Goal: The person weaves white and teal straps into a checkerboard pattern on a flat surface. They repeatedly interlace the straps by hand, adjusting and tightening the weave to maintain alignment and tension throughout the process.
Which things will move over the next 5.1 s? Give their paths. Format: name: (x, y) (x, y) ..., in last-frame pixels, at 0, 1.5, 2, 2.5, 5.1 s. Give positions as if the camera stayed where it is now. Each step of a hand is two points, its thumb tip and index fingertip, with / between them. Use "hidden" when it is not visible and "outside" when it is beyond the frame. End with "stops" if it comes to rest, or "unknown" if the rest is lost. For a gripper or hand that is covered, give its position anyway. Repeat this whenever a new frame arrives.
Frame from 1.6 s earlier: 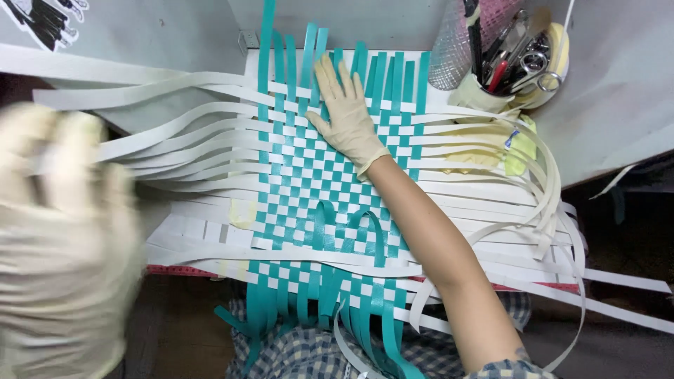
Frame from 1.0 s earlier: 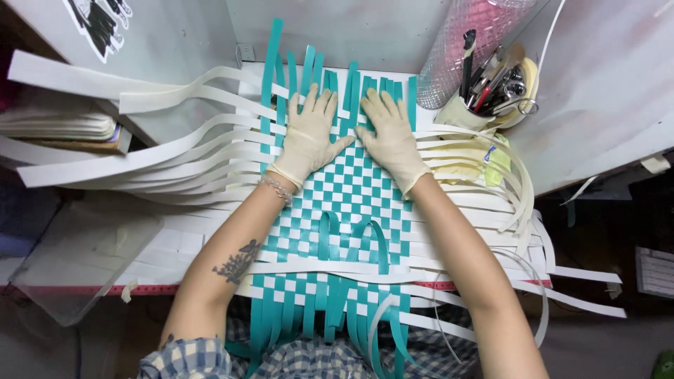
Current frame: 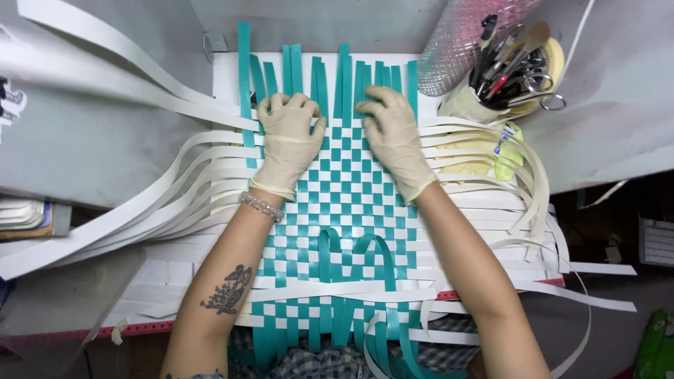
teal and white woven mat: (339, 205) (339, 205) (339, 205) (355, 209) (378, 182)
white strap: (226, 108) (234, 106) (249, 84) stops
left hand: (320, 119)/(316, 119) (329, 114)/(318, 114) (343, 114)/(320, 79) (366, 176)/(347, 126) (364, 368)/(378, 355)
right hand: (366, 117)/(359, 110) (421, 129)/(419, 124) (418, 117)/(416, 106) (382, 192)/(391, 143) unknown

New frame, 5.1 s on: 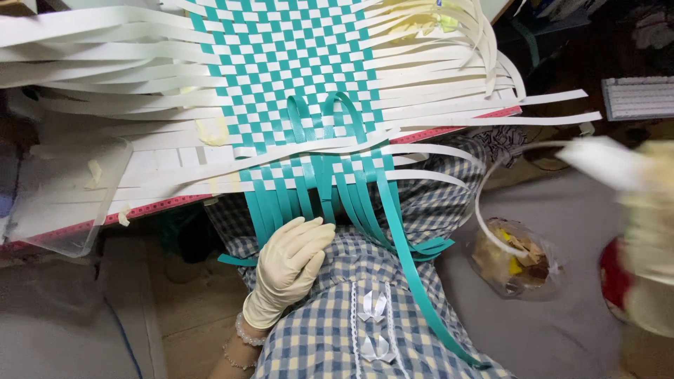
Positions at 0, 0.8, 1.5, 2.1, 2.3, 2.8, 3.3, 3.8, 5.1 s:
white strap: hidden (455, 227) (448, 18) (445, 17) (465, 18) (463, 21) (468, 14) (466, 28) (433, 63)
left hand: (325, 246)/(335, 234) (340, 238)/(353, 220) (328, 167)/(302, 115) (338, 37)/(329, 44) (346, 17)/(356, 3) (345, 21)/outside (349, 26)/(350, 4) (329, 25)/outside (346, 17)/(342, 13)

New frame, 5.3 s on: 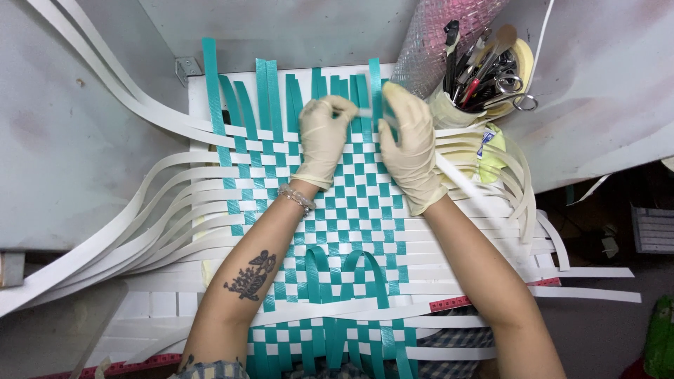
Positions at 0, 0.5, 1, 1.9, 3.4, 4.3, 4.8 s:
white strap: (458, 179) (451, 166) (459, 155) (455, 149) (454, 143) (443, 133) (444, 137)
left hand: (357, 109)/(353, 108) (331, 88)/(338, 72) (359, 124)/(351, 110) (360, 122)/(360, 112) (344, 113)/(346, 101) (331, 114)/(331, 114) (361, 97)/(339, 91)
right hand: (380, 116)/(384, 87) (368, 105)/(370, 115) (382, 95)/(376, 115) (359, 113)/(363, 116) (362, 113)/(358, 116) (369, 109)/(361, 94) (369, 101)/(371, 89)

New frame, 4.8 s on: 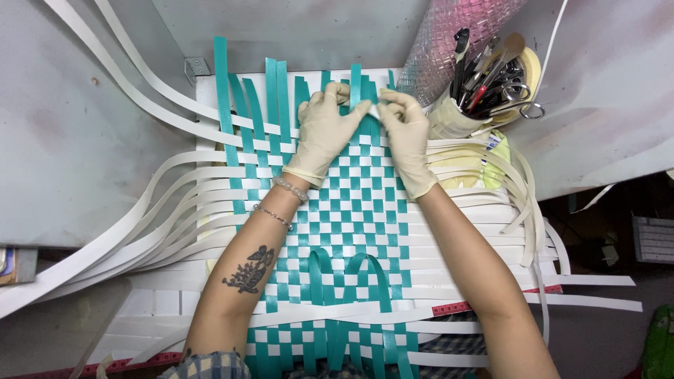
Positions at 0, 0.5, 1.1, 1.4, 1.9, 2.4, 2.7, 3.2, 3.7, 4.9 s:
white strap: (453, 143) (458, 168) (464, 153) (462, 153) (460, 149) (459, 147) (467, 146) (460, 144) (438, 145) (425, 138)
left hand: (372, 101)/(349, 94) (365, 111)/(357, 92) (350, 108)/(344, 92) (362, 117)/(364, 100) (335, 97)/(349, 86) (345, 119)/(338, 90) (353, 114)/(343, 100) (335, 100)/(332, 99) (317, 92)/(329, 87) (334, 114)/(315, 105)
right hand: (379, 105)/(381, 93) (396, 99)/(400, 95) (383, 114)/(380, 101) (375, 118)/(372, 106) (357, 120)/(363, 108) (360, 118)/(365, 112) (363, 120)/(367, 112) (359, 110)/(364, 106) (373, 105)/(382, 78) (336, 125)/(329, 116)

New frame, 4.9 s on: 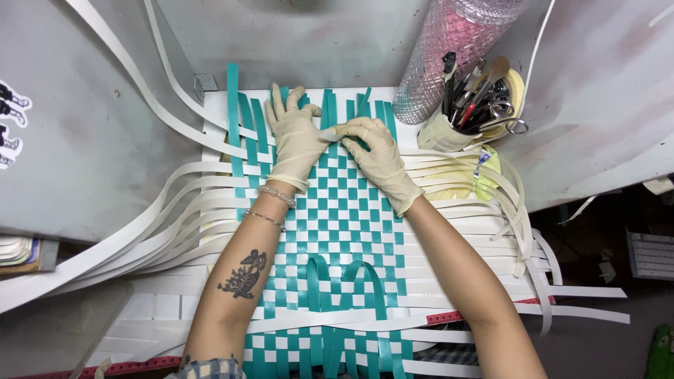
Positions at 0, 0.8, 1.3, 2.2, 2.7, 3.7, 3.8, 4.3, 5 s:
white strap: (427, 154) (441, 155) (422, 145) (410, 147) (408, 149) (416, 150) (418, 150) (414, 152) (407, 146)
left hand: (340, 130)/(321, 121) (327, 118)/(322, 98) (297, 91)/(281, 55) (321, 118)/(314, 110) (320, 126)/(313, 131) (313, 130)/(300, 130) (314, 130)/(302, 130) (301, 126)/(304, 117) (294, 120)/(297, 111)
right hand: (342, 140)/(335, 132) (340, 131)/(343, 124) (333, 132)/(336, 129) (335, 131)/(335, 117) (313, 140)/(315, 119) (318, 139)/(314, 126) (319, 138)/(316, 126) (321, 133)/(319, 127) (323, 133)/(316, 111)

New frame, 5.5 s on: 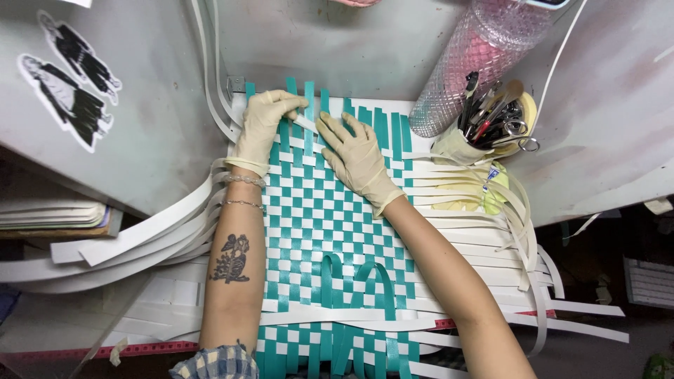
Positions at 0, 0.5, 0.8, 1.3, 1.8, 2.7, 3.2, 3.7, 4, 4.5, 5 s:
white strap: (416, 156) (423, 156) (426, 157) (418, 158) (414, 159) (412, 164) (408, 163) (407, 164) (407, 165) (408, 169) (408, 171)
white strap: (230, 111) (230, 111) (230, 111) (230, 111) (230, 111) (230, 111) (213, 109) (213, 116) (172, 135) (183, 161) (126, 166)
left hand: (305, 100)/(306, 100) (300, 103)/(304, 91) (316, 101)/(311, 111) (299, 127)/(316, 122) (296, 125)/(302, 126) (292, 93)/(257, 85) (275, 90)/(279, 101) (271, 129)/(271, 120) (275, 116)/(279, 103) (291, 137)/(288, 123) (256, 97)/(255, 78)
right hand: (322, 150)/(314, 121) (323, 147)/(317, 126) (315, 137)/(320, 130) (315, 141)/(319, 139) (316, 139)/(320, 139) (306, 135)/(309, 132) (312, 127)/(318, 130) (303, 131)/(302, 123) (307, 131)/(316, 104) (292, 152)/(299, 123) (299, 138)/(299, 139)

